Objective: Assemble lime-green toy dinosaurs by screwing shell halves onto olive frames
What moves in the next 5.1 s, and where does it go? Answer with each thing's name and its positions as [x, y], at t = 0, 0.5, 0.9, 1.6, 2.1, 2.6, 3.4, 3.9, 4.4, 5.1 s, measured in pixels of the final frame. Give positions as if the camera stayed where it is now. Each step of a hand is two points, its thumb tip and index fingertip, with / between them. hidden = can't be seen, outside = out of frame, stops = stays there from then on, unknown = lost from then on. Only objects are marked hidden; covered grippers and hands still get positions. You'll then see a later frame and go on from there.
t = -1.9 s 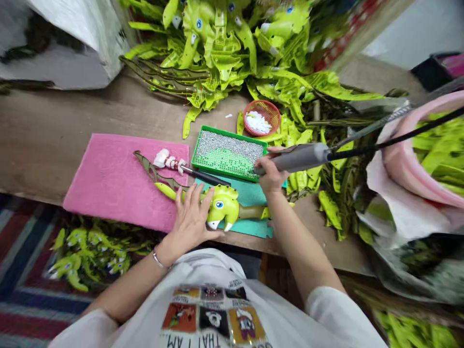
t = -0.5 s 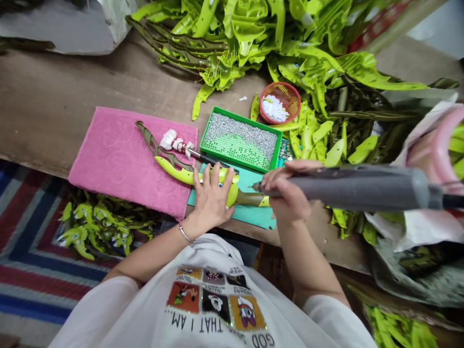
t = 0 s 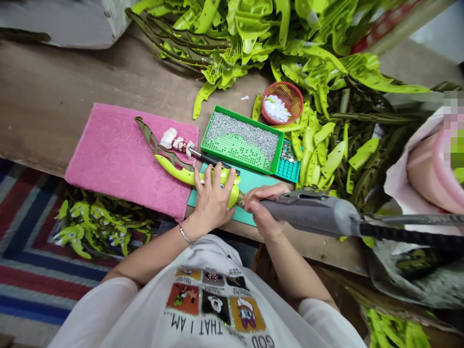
assembled lime-green dinosaur toy with olive frame: [221, 189] [216, 190] [207, 186] stops
gray corded electric screwdriver: [308, 213] [351, 210] [326, 154] [355, 159] [341, 206] [327, 203] [330, 156] [363, 159] [331, 223] [341, 154]
left hand: [235, 202]/[233, 169] [224, 205]/[228, 171] [229, 209]/[228, 175] [244, 207]/[238, 184] stops
right hand: [251, 204]/[262, 198] [267, 200]/[277, 184] [284, 148]/[290, 147] [296, 151]/[306, 146] [280, 193]/[290, 183] [266, 195]/[276, 190] [286, 150]/[293, 146] [300, 152]/[309, 148] [270, 206]/[280, 201] [294, 146]/[302, 144]

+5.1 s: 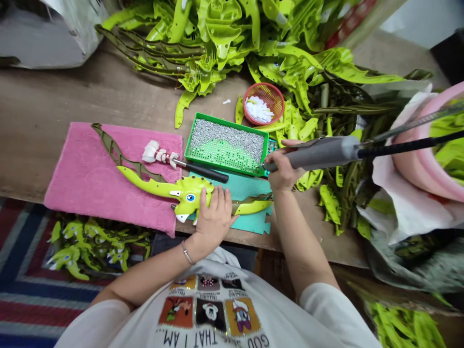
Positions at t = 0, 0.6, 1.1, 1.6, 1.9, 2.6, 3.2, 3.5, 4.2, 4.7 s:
assembled lime-green dinosaur toy with olive frame: [194, 196] [192, 196] [193, 197] [193, 198] [195, 197] [186, 215] [122, 236] [127, 241] stops
gray corded electric screwdriver: [319, 154] [307, 150] [371, 238] [345, 221] [348, 194] [281, 141] [180, 118] stops
cloth-wrapped hammer with black handle: [182, 164] [182, 164] [182, 164] [182, 164] [182, 164] [182, 164] [182, 164] [178, 169] [111, 247] [111, 248]
left hand: [235, 213]/[227, 190] [234, 213]/[234, 189] [231, 214]/[253, 203] [231, 214]/[253, 203] [236, 216]/[254, 205] [160, 204]/[178, 182] [111, 256]/[96, 237] [122, 262]/[103, 241] [122, 265]/[108, 240] [124, 265]/[110, 239]
right hand: [274, 149]/[282, 146] [269, 148]/[277, 148] [299, 210]/[314, 202] [286, 205]/[295, 204] [276, 189]/[281, 175] [243, 157]/[251, 158] [203, 188]/[202, 175] [191, 175]/[188, 168] [151, 235]/[135, 223] [164, 232]/[145, 221]

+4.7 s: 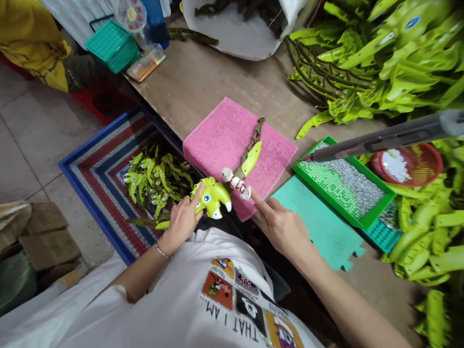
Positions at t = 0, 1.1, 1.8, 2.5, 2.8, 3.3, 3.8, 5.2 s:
assembled lime-green dinosaur toy with olive frame: [211, 196] [201, 193] [230, 143] [287, 169] [276, 180] [279, 174] [281, 184] hidden
cloth-wrapped hammer with black handle: [250, 195] [293, 162] [316, 168] stops
left hand: [198, 209]/[201, 186] [201, 204]/[193, 179] [243, 167]/[235, 163] [292, 194]/[298, 192] [278, 205]/[289, 196] [296, 200]/[283, 202] [298, 211]/[282, 212] unknown
right hand: [260, 209]/[248, 190] [288, 177]/[286, 154] [399, 163]/[388, 156] [394, 155]/[395, 157] [410, 158]/[407, 152] [407, 166]/[405, 162] [392, 172]/[390, 171] [261, 209]/[261, 206]

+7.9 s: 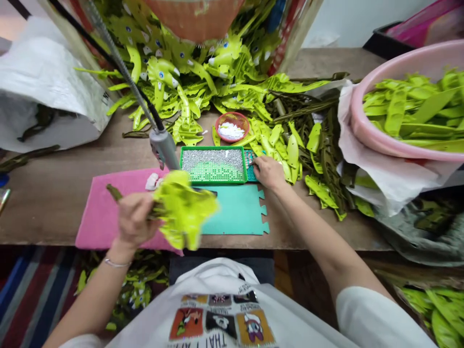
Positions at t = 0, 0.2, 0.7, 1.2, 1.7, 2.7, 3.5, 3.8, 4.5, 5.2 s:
open lime-green shell half with olive frame: [173, 206] [216, 218] [217, 216] [222, 214] stops
left hand: [162, 210]/[151, 190] [203, 223]/[214, 211] [210, 220]/[219, 209] [210, 215]/[220, 204] [210, 216]/[220, 205] [219, 219]/[223, 222] [229, 221]/[231, 218] [227, 221]/[230, 217] [227, 224]/[231, 214] [224, 230]/[232, 216]
right hand: [256, 166]/[252, 166] [258, 167]/[254, 166] [237, 225]/[235, 225] [252, 170]/[247, 165] [240, 217]/[242, 210] [235, 220]/[239, 217] [224, 227]/[228, 209] [230, 230]/[228, 210] [236, 224]/[231, 213] [235, 225]/[231, 211]

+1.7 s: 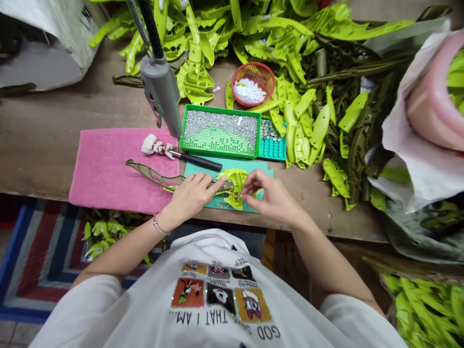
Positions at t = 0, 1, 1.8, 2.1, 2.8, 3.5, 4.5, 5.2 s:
left hand: [211, 189]/[223, 179] [220, 194]/[224, 197] [232, 198]/[234, 194] [229, 197]/[232, 194] [229, 199]/[235, 190] [224, 205]/[237, 193] [222, 210]/[236, 206] [221, 212]/[232, 210]
right hand: [245, 195]/[249, 188] [239, 198]/[244, 194] [225, 203]/[232, 185] [231, 206]/[231, 186] [238, 201]/[235, 189] [237, 202]/[235, 188] [241, 213]/[235, 214] [242, 211]/[236, 210]

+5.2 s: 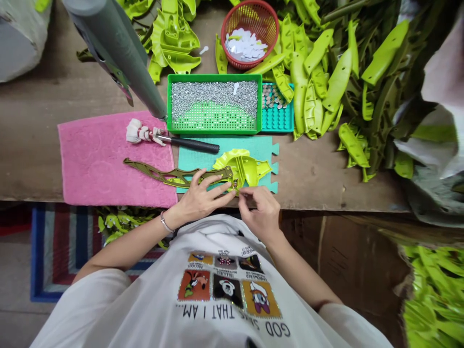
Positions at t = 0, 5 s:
right hand: [244, 195]/[238, 194] [250, 203]/[242, 200]

